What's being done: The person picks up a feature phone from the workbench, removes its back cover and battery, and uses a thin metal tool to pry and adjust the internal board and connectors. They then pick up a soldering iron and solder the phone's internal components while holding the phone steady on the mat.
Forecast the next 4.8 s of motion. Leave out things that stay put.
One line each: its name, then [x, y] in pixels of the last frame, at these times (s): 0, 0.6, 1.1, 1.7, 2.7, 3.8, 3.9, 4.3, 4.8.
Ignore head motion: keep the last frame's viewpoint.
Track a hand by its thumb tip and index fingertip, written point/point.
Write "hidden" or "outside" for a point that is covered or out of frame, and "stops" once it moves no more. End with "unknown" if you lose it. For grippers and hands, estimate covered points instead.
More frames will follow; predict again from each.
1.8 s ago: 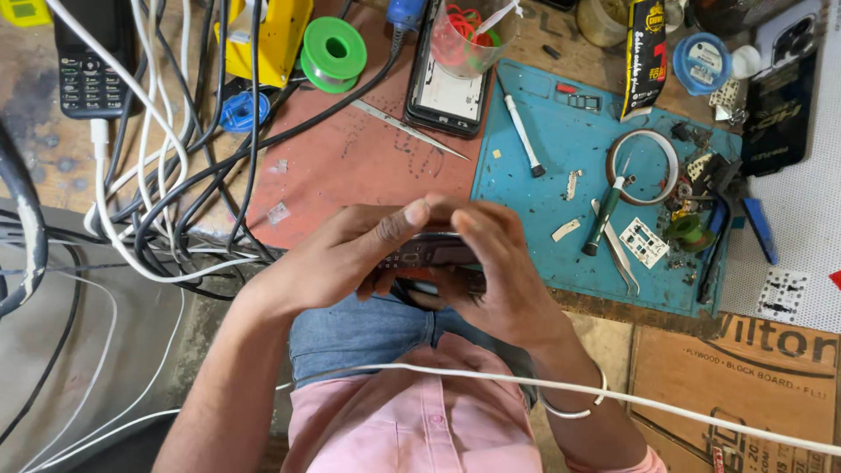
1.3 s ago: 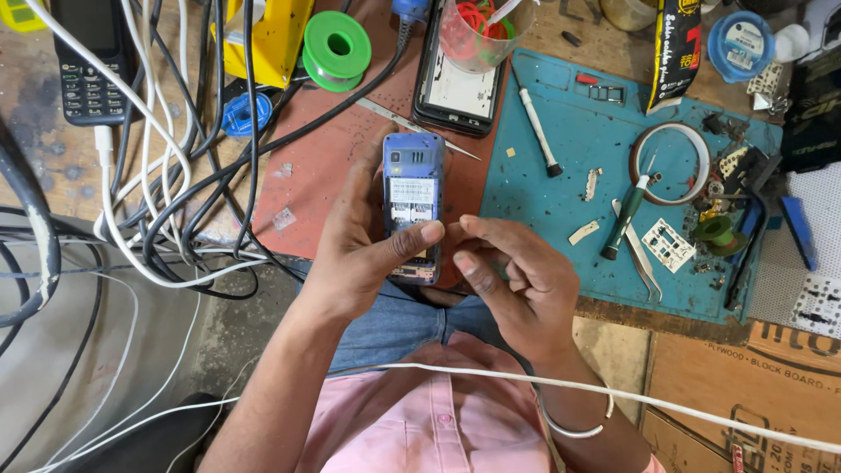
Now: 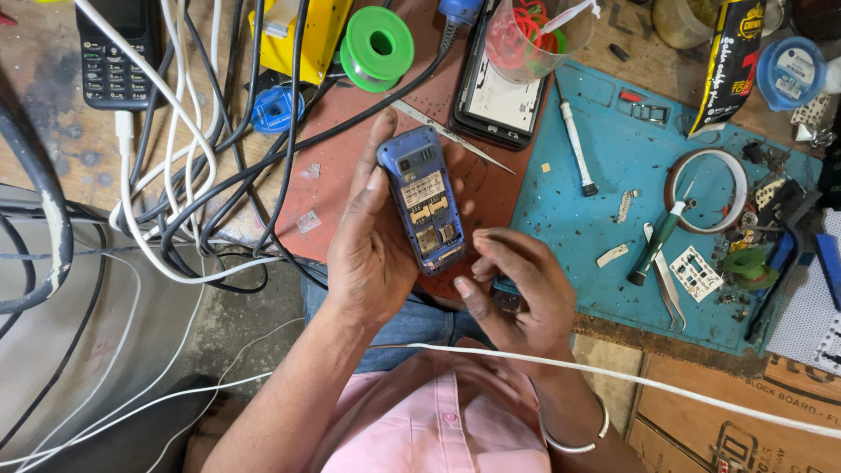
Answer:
blue feature phone body: [423, 200] [430, 211] [423, 210] [414, 210] [411, 198] [411, 205] [399, 204] [321, 211] [165, 294]
black phone front cover: hidden [422, 214] [419, 213] [414, 211] [357, 208] [377, 158] stops
left hand: [369, 174]/[392, 116] [446, 200]/[411, 132] [451, 224]/[412, 136] [424, 269]/[391, 144] [334, 218]/[344, 134] [412, 232]/[372, 178] [404, 230]/[359, 177] [304, 253]/[247, 207] outside/[51, 336]
right hand: [464, 279]/[482, 241] [455, 290]/[461, 254] [445, 285]/[451, 247] [431, 242]/[457, 181] [457, 249]/[451, 214] [459, 254]/[457, 222] [450, 252]/[447, 220] [394, 250]/[382, 215] [289, 305]/[263, 264]

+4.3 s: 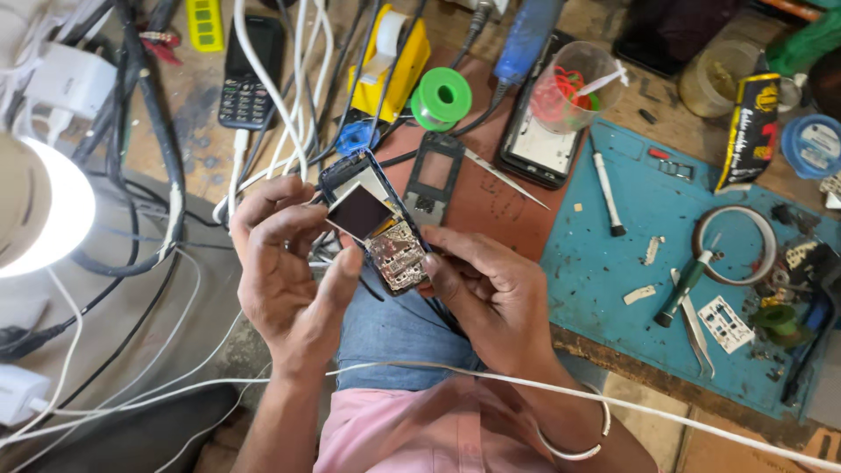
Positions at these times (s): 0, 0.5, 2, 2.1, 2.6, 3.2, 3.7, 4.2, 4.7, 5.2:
blue feature phone body: [377, 223] [250, 268] [382, 237] [384, 238] [434, 281] [459, 262] [448, 248] [473, 285] [464, 277] [460, 274]
left hand: [360, 254]/[321, 211] [132, 403]/[159, 291] [332, 285]/[342, 271] [333, 285]/[343, 272] [367, 264]/[403, 236] [437, 290]/[434, 228] [452, 291]/[411, 208] [446, 315]/[441, 234] [445, 311]/[439, 245] [444, 302]/[436, 252]
right hand: [434, 267]/[427, 236] [342, 295]/[325, 259] [464, 294]/[466, 256] [467, 295]/[468, 256] [509, 249]/[497, 216] [553, 239]/[529, 212] [483, 302]/[490, 253] [527, 275]/[517, 255] [560, 244]/[571, 220] [517, 210]/[523, 191]

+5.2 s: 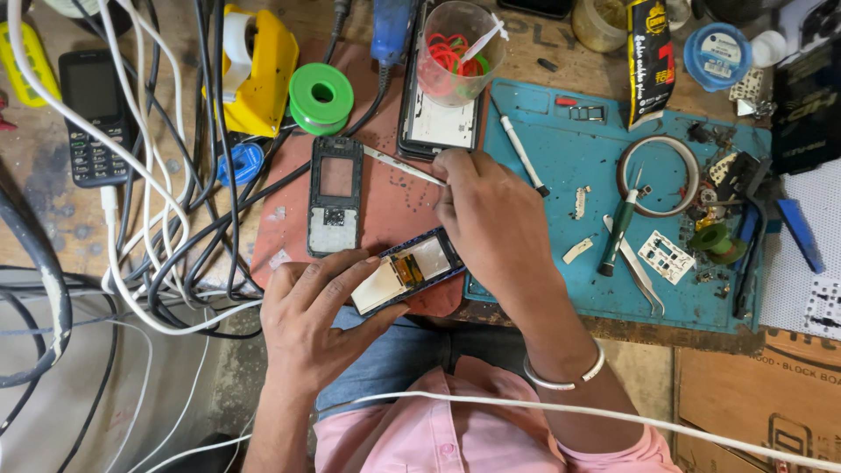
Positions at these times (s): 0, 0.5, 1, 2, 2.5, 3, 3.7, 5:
blue feature phone body: [405, 272] [387, 282] [382, 264] [385, 260] [392, 277] [399, 276] stops
straight metal tweezers: [414, 171] [409, 172] [411, 177] [406, 208] [506, 299] [477, 318] [481, 324] [448, 324]
left hand: [397, 304]/[371, 258] [377, 312]/[354, 267] [371, 299]/[346, 252] [375, 296]/[352, 251] [387, 311]/[380, 270] [396, 304]/[383, 273] [394, 310]/[338, 292] [395, 306]/[357, 286]
right hand: [447, 191]/[447, 170] [437, 214]/[443, 177] [438, 191]/[444, 158] [442, 220]/[432, 186] [465, 290]/[475, 279] [447, 297]/[459, 289] [452, 304]/[463, 298] [430, 305]/[437, 300]

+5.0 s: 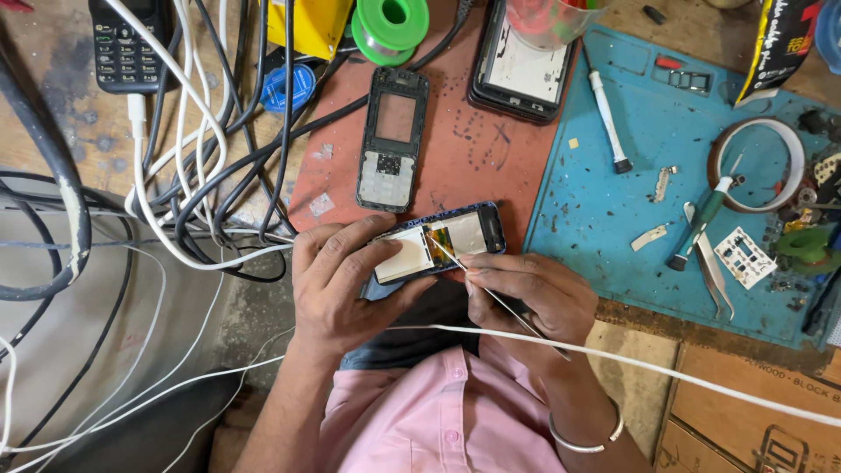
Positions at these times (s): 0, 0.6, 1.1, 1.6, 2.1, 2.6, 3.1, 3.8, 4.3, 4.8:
straight metal tweezers: [501, 300] [517, 293] [523, 321] [521, 326] [516, 326] [515, 334] [517, 334] [518, 334] [512, 336] [510, 338]
left hand: [426, 271]/[392, 244] [424, 264]/[390, 238] [430, 264]/[396, 237] [433, 268]/[433, 244] [450, 278]/[436, 256] stops
right hand: [468, 274]/[478, 271] [485, 272]/[496, 259] [481, 289]/[494, 286] [478, 284]/[493, 290] [476, 284]/[492, 289] [475, 286]/[494, 296] [481, 286]/[497, 299] [477, 285]/[498, 296] [469, 291]/[489, 298] [469, 294]/[488, 299]

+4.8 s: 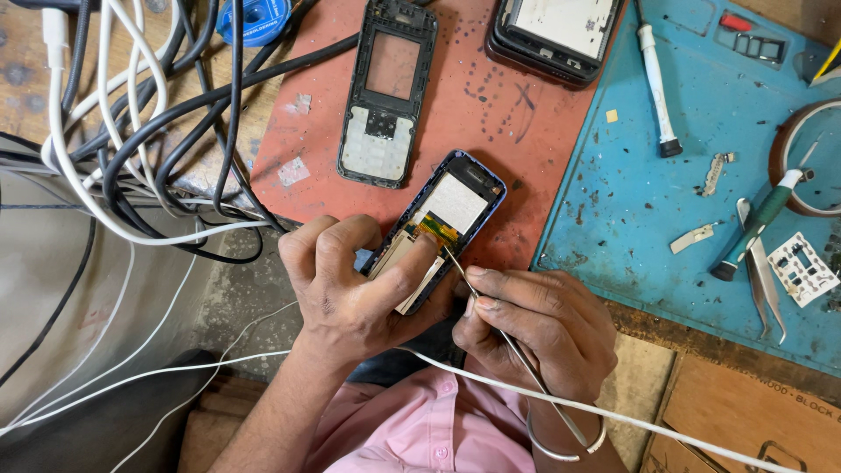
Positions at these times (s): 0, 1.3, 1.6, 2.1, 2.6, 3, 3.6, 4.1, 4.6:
left hand: [445, 270]/[431, 243] [441, 267]/[428, 245] [444, 270]/[431, 244] [443, 270]/[432, 243] [441, 270]/[428, 237] [444, 272]/[440, 246] [445, 260]/[404, 231] [441, 270]/[410, 231] [445, 264]/[411, 229]

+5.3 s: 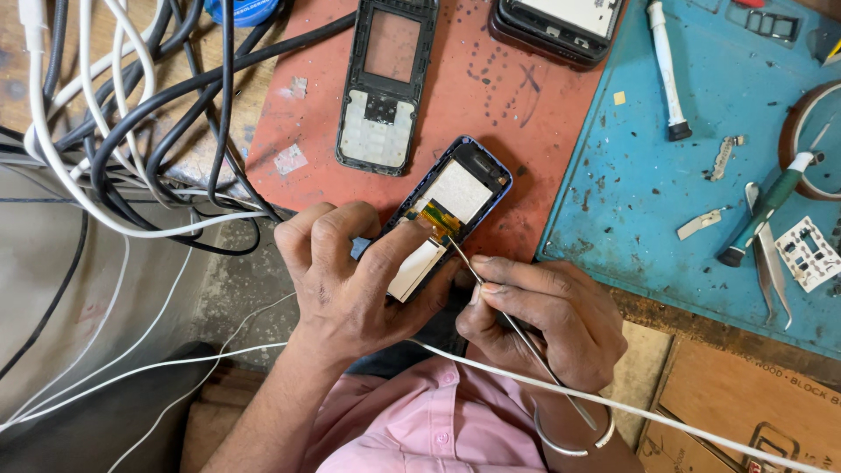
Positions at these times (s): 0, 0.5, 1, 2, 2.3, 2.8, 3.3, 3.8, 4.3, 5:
blue feature phone body: [439, 219] [439, 218] [435, 218] [410, 209] [401, 210] [406, 210] [399, 214] [393, 218] [400, 222] [391, 226]
straight metal tweezers: [522, 332] [527, 329] [528, 310] [486, 272] [486, 282] [515, 272] [497, 302] [497, 293] [541, 295] [537, 174]
left hand: [444, 255]/[422, 220] [444, 260]/[416, 219] [452, 270]/[366, 213] [407, 250]/[370, 184] [395, 249]/[356, 175] [401, 247]/[377, 185] [402, 267]/[374, 173] [404, 268]/[374, 184] [411, 267]/[388, 173] [386, 250]/[373, 177]
right hand: [474, 278]/[499, 287] [484, 279]/[506, 285] [487, 282]/[514, 276] [460, 246]/[463, 226] [453, 253]/[453, 238] [476, 243]/[482, 225] [457, 252]/[466, 245] [457, 255]/[481, 258] [485, 258]/[509, 237] [629, 221]/[661, 194]

